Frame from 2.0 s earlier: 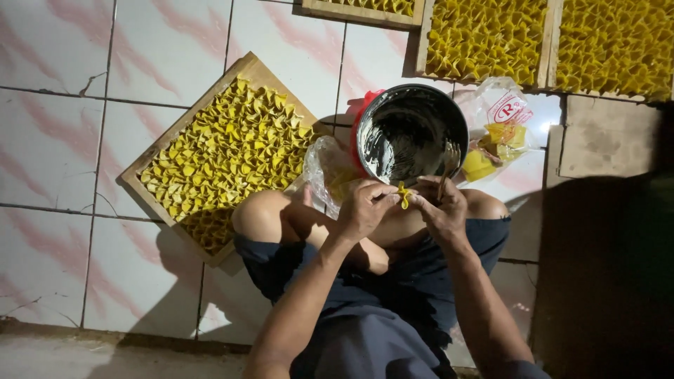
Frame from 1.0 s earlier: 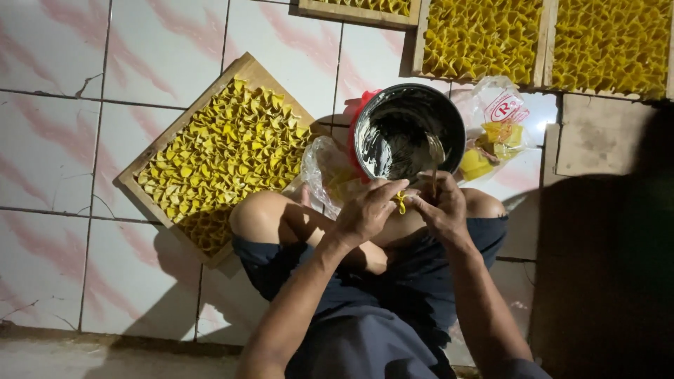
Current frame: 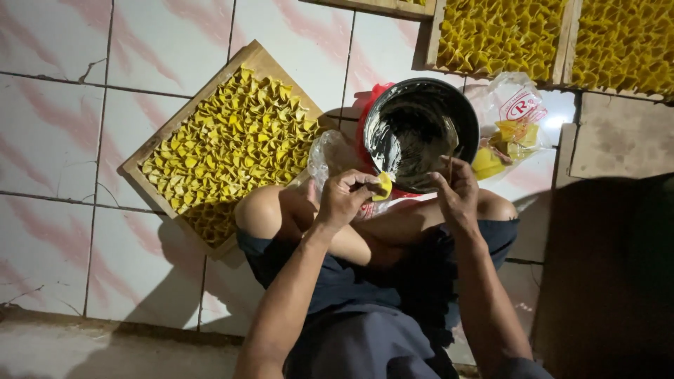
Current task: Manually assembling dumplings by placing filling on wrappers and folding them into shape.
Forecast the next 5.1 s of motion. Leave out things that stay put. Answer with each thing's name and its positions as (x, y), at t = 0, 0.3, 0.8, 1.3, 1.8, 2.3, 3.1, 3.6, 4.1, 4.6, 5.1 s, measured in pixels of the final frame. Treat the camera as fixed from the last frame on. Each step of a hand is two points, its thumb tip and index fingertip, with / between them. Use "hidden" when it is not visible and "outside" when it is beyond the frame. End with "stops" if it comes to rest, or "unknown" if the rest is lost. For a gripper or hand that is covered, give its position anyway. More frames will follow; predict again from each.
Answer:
metal fork: (451, 155) (440, 146) (429, 148) (429, 147) (433, 141) (441, 141) (436, 140) (435, 141) (433, 139) (434, 139) (449, 132)
yellow dumpling: (382, 186) (338, 143) (255, 66) (263, 73) (251, 75) stops
yellow dumpling wrapper: hidden hidden hidden hidden hidden hidden hidden hidden (349, 178) (347, 176) (368, 176)
left hand: (378, 188)/(379, 181) (330, 147)/(336, 140) (255, 72)/(259, 61) (263, 80)/(262, 74) (306, 113)/(305, 103) (356, 195)/(354, 193) (351, 187)/(354, 189) (355, 186)/(352, 192) (338, 174)/(340, 178) (334, 156)/(338, 161) (364, 162)/(364, 163)
right hand: (432, 174)/(442, 157) (443, 160)/(445, 156) (435, 161)/(437, 153) (437, 160)/(438, 151) (437, 157)/(440, 149) (443, 161)/(446, 152) (437, 160)/(441, 151) (438, 161)/(442, 153) (435, 162)/(440, 151) (437, 161)/(440, 149) (449, 151)/(449, 138)

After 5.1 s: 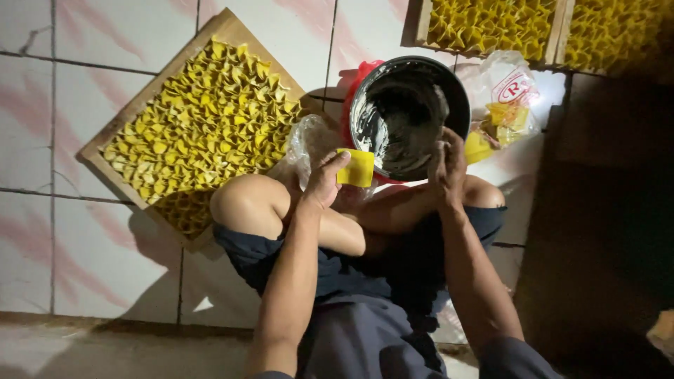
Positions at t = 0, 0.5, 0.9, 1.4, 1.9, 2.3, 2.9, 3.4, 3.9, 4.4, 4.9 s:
metal fork: (442, 121) (435, 144) (432, 139) (428, 161) (416, 179) (420, 171) (402, 178) (440, 164) (434, 162) (422, 172) (407, 173)
yellow dumpling wrapper: (356, 167) (363, 175) (362, 172) (361, 176) (362, 177) (352, 168) (374, 152) (366, 159) (365, 159) (360, 157) (380, 156)
black pot of filling: (410, 120) (410, 118) (410, 117) (416, 128) stops
left hand: (352, 152)/(352, 153) (369, 160)/(361, 169) (370, 155)/(363, 162) (368, 157)/(362, 165) (373, 160)/(365, 166) (344, 147)/(351, 149) (351, 138)/(361, 138) (351, 140)/(357, 144) (359, 142)/(359, 148) (349, 144)/(353, 147) (359, 141)/(360, 145)
right hand: (443, 141)/(442, 127) (456, 143)/(454, 144) (448, 135)/(451, 141) (443, 152)/(448, 153) (422, 181)/(437, 181) (442, 189)/(435, 172) (411, 202)/(410, 186) (458, 165)/(450, 164) (446, 151)/(452, 155) (445, 168)/(436, 164) (416, 196)/(418, 183)

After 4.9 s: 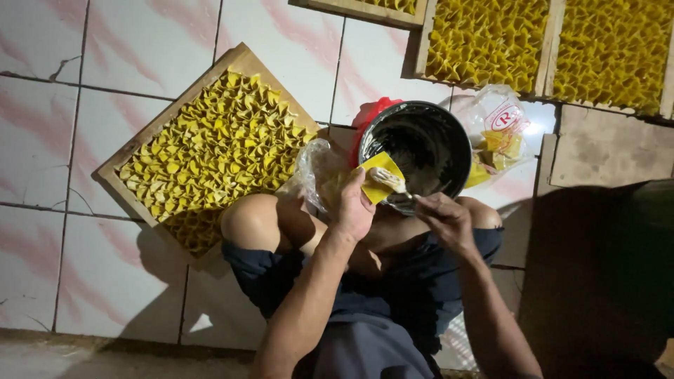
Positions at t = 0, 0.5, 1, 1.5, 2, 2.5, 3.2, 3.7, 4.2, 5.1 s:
metal fork: (405, 193) (441, 189) (446, 186) (448, 201) (459, 191) (451, 191) (441, 184) (439, 183) (436, 174) (429, 166)
yellow dumpling wrapper: (380, 177) (373, 180) (399, 201) (416, 207) (413, 211) (409, 210) (405, 210) (407, 221) (339, 168) (243, 59)
left hand: (361, 163)/(362, 167) (356, 164)/(365, 167) (389, 207)/(396, 190) (405, 209)/(407, 207) (408, 209)/(409, 207) (401, 212)/(405, 206) (399, 210)/(401, 205) (401, 214)/(419, 210) (332, 171)/(339, 166) (240, 62)/(246, 53)
right hand: (414, 215)/(416, 202) (426, 206)/(429, 193) (417, 199)/(427, 203) (416, 209)/(423, 200) (411, 213)/(428, 199) (413, 211)/(426, 194) (410, 212)/(427, 189) (412, 210)/(427, 188) (423, 193)/(433, 181) (422, 195)/(430, 178)

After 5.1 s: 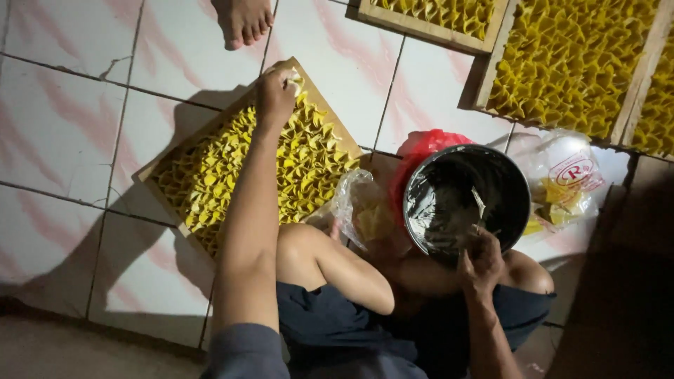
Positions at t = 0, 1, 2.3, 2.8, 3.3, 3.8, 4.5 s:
metal fork: (480, 216) (485, 215) (483, 220) (499, 211) (480, 229) (478, 233) (470, 256)
yellow dumpling wrapper: hidden hidden (381, 228) (383, 237) (391, 239) (393, 238) (408, 229)
left hand: (290, 84)/(296, 75) (318, 118)/(318, 101) (379, 228)/(378, 222) (379, 226)/(383, 217) (392, 219)/(390, 227) (391, 220)/(391, 227) (397, 213)/(399, 217)
right hand: (468, 246)/(479, 229) (470, 238)/(481, 224) (474, 241)/(483, 229) (498, 246)/(501, 219) (489, 225)/(492, 209) (521, 215)/(527, 216) (490, 274)/(482, 263)

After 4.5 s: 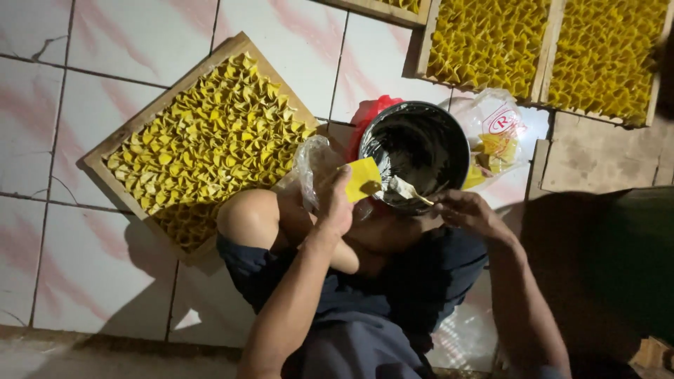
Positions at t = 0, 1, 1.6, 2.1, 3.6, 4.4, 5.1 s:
metal fork: (419, 197) (435, 185) (426, 186) (415, 177) (457, 198) (459, 201) (453, 200)
yellow dumpling wrapper: (362, 179) (370, 178) (364, 175) (365, 173) (409, 205) (415, 213) (407, 217)
left hand: (350, 163)/(353, 169) (352, 159)/(360, 163) (350, 155)/(353, 164) (351, 158)/(352, 161) (413, 222)/(403, 197) (410, 213)/(410, 212) (402, 217)/(403, 213)
right hand: (437, 210)/(430, 203) (447, 187)/(441, 188) (437, 181)/(437, 182) (450, 205)/(448, 189) (426, 208)/(433, 196) (412, 216)/(422, 203) (413, 218)/(429, 197)

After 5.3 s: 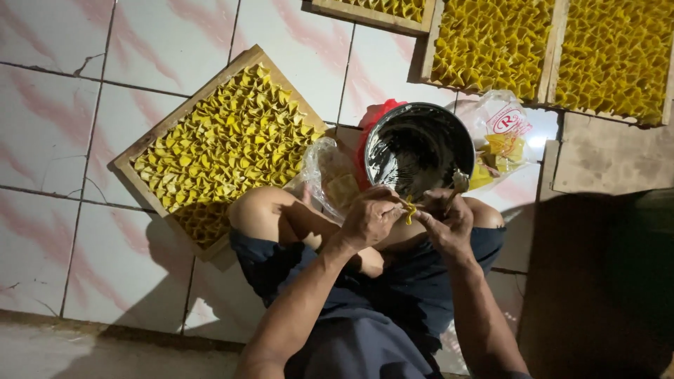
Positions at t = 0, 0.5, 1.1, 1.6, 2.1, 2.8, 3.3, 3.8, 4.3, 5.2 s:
metal fork: (455, 192) (444, 179) (445, 169) (443, 167) (436, 163) (434, 166) (440, 160) (438, 164) (434, 165) (395, 183)
yellow dumpling wrapper: (410, 210) (404, 206) (395, 199) (303, 114) (327, 124) (324, 128) stops
yellow dumpling wrapper: hidden hidden hidden hidden hidden hidden hidden hidden (343, 185) (325, 179)
left hand: (406, 206)/(405, 209) (397, 208)/(403, 196) (387, 201)/(397, 202) (304, 117)/(308, 112) (323, 124)/(328, 118) (318, 133)/(325, 127) (349, 172)/(349, 176) (351, 197)/(348, 200) (337, 178)/(346, 182) (307, 168)/(316, 171)
right hand: (412, 213)/(427, 192) (414, 209)/(428, 183) (423, 196)/(438, 172) (425, 186)/(442, 168) (421, 188)/(433, 166) (422, 189)/(432, 171) (426, 182)/(436, 167) (426, 185)/(438, 170) (425, 184)/(435, 169) (377, 204)/(388, 201)

